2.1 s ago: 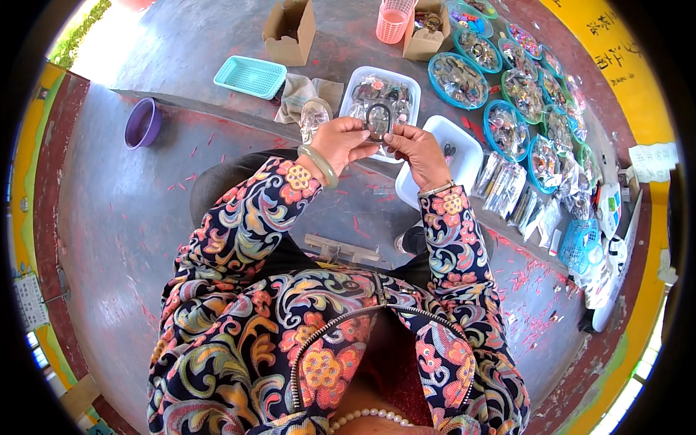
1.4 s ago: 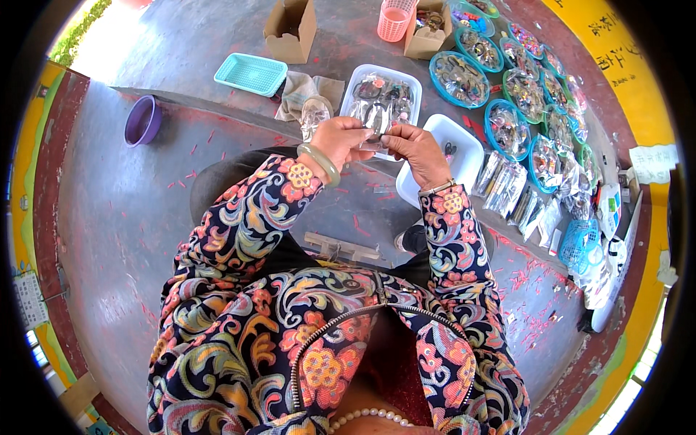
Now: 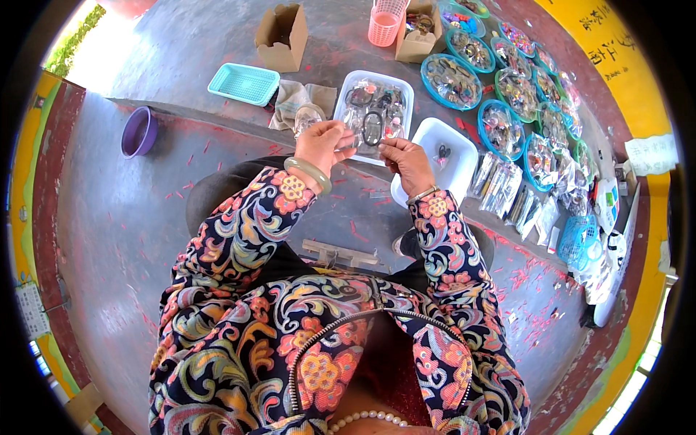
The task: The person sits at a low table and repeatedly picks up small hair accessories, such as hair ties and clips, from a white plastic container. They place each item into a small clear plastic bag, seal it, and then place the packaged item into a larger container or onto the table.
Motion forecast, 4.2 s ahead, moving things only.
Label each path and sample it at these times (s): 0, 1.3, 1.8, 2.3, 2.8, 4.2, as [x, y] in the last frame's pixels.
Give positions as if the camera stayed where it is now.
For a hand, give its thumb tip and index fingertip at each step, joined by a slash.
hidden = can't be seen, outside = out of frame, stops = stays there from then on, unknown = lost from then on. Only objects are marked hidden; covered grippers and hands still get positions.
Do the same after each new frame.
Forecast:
bagged black oval hair tie: [372, 129] [374, 105] stops
bagged black hair ties with pink beads: [443, 154] [443, 154] [442, 152] [424, 161] [435, 150] [395, 165]
left hand: [340, 126]/[345, 126] [362, 147]/[375, 146] [365, 150]/[378, 151] [372, 149]/[383, 150] [371, 157]/[384, 159] [387, 163]/[390, 159]
right hand: [382, 148]/[381, 146] [441, 160]/[449, 160] [440, 159]/[443, 160] [442, 160]/[441, 156] [434, 152]/[436, 151] [406, 139]/[399, 136]

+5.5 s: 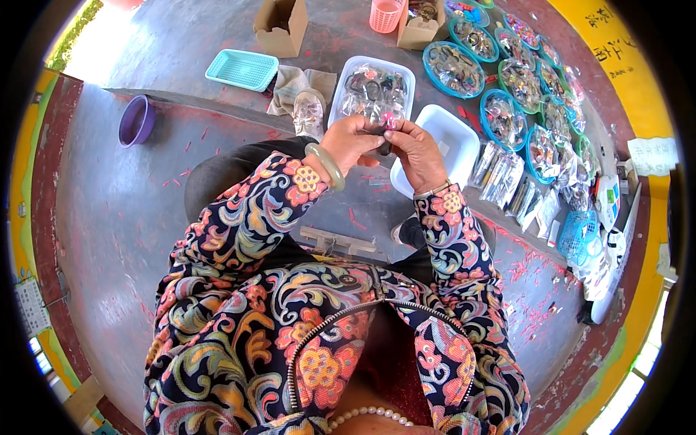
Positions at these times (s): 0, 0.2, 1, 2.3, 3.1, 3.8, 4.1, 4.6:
left hand: [383, 138]/[383, 132] [383, 136]/[384, 134] [378, 129]/[379, 129] [380, 136]/[381, 134] [378, 146]/[377, 137] [372, 121]/[375, 124] [372, 121]/[376, 124] [366, 113]/[375, 118]

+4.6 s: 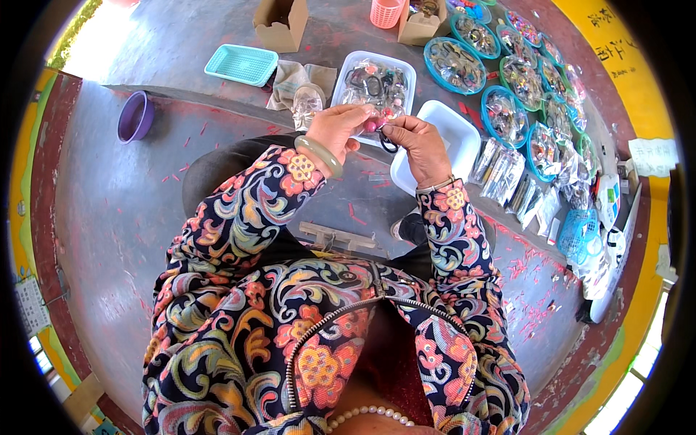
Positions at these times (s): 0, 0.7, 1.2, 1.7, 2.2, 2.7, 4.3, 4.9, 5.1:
left hand: [366, 107]/[376, 112] [376, 128]/[378, 125] [380, 127]/[380, 126] [378, 127]/[376, 126] [383, 138]/[379, 135] [382, 136]/[379, 134] [376, 121]/[377, 120] stops

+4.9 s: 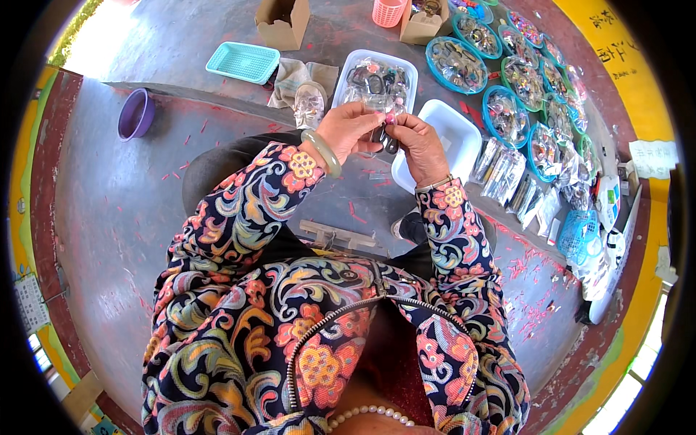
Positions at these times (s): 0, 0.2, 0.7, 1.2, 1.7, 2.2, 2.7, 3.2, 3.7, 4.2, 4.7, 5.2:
bagged black hair ties with pink beads: [384, 130] [384, 131] [387, 134] [394, 159] [390, 109] [395, 118] [393, 114] [386, 112] [381, 108] [379, 103] [390, 129] [387, 132]
left hand: [379, 116]/[382, 116] [380, 116]/[382, 117] [379, 122]/[380, 122] [382, 155]/[379, 151] [378, 120]/[377, 120] [383, 128]/[380, 127] [383, 127]/[382, 125] [378, 123]/[381, 122] [372, 111]/[377, 114] [369, 106]/[375, 107] [383, 122]/[387, 125] [382, 124]/[385, 129]
right hand: [392, 128]/[389, 126] [393, 126]/[392, 126] [392, 124]/[388, 126] [393, 151]/[389, 144] [418, 111]/[411, 111] [397, 127]/[394, 123] [395, 134]/[389, 122] [392, 132]/[393, 128] [392, 127]/[393, 125] [392, 122]/[391, 119] [405, 115]/[401, 117] [400, 117]/[396, 117]

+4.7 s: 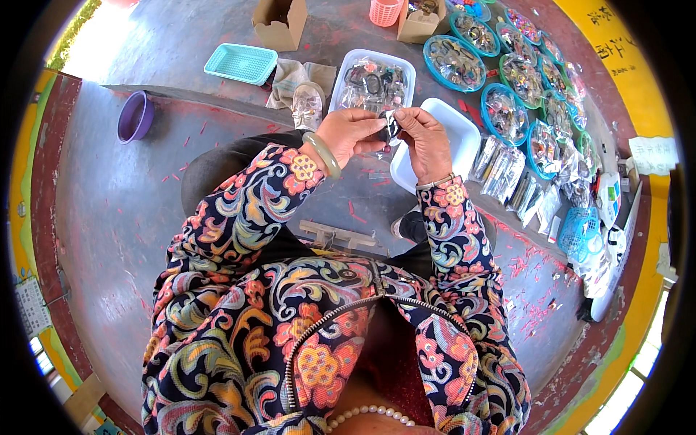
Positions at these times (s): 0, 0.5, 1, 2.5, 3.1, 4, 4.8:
bagged black hair ties with pink beads: [387, 127] [384, 130] [390, 141] [401, 203] [379, 95] [378, 87] hidden
left hand: [380, 121]/[384, 123] [379, 123]/[382, 128] [385, 144]/[387, 144] [391, 213]/[391, 209] [386, 102]/[383, 105] [384, 96]/[385, 91] [362, 143]/[364, 149]
right hand: [402, 113]/[398, 116] [398, 115]/[394, 116] [393, 124]/[390, 125] [408, 184]/[405, 184] [439, 146]/[431, 146] [432, 145]/[423, 146] [435, 152]/[427, 156]

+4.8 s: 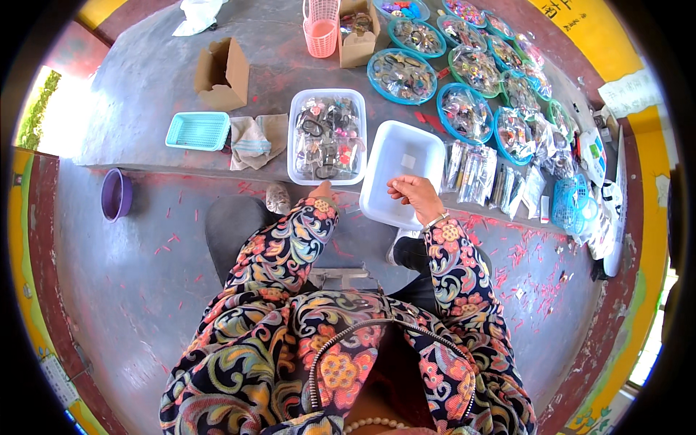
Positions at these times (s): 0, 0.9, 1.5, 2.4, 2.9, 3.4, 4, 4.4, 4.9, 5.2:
white tub of packaged hair ties: [327, 136] [300, 104] [282, 84] stops
empty white plastic tub: [403, 174] [403, 174] [403, 174] [403, 174] [403, 174] [403, 174] [400, 150] [402, 153] [414, 170] [413, 168]
round blue basket of bagged hair ties: [402, 76] [402, 76] [402, 76] [398, 75] [384, 80] [348, 118] [311, 163] [315, 161] [331, 155] [332, 149]
left hand: [327, 183]/[331, 188] [301, 140]/[302, 140] [281, 119]/[282, 119] [379, 94]/[379, 97] [358, 97]/[356, 96] [308, 144]/[306, 141] [289, 191]/[290, 188] [296, 187]/[294, 186] [304, 179]/[304, 181] [296, 171]/[295, 174]
right hand: [396, 182]/[389, 186] [381, 187]/[375, 191] [379, 192]/[371, 194] [375, 206]/[367, 208] [374, 204]/[368, 209] [390, 244]/[390, 240] [389, 198]/[391, 198] [395, 198]/[396, 198] [391, 211]/[387, 206] [380, 241]/[376, 236]

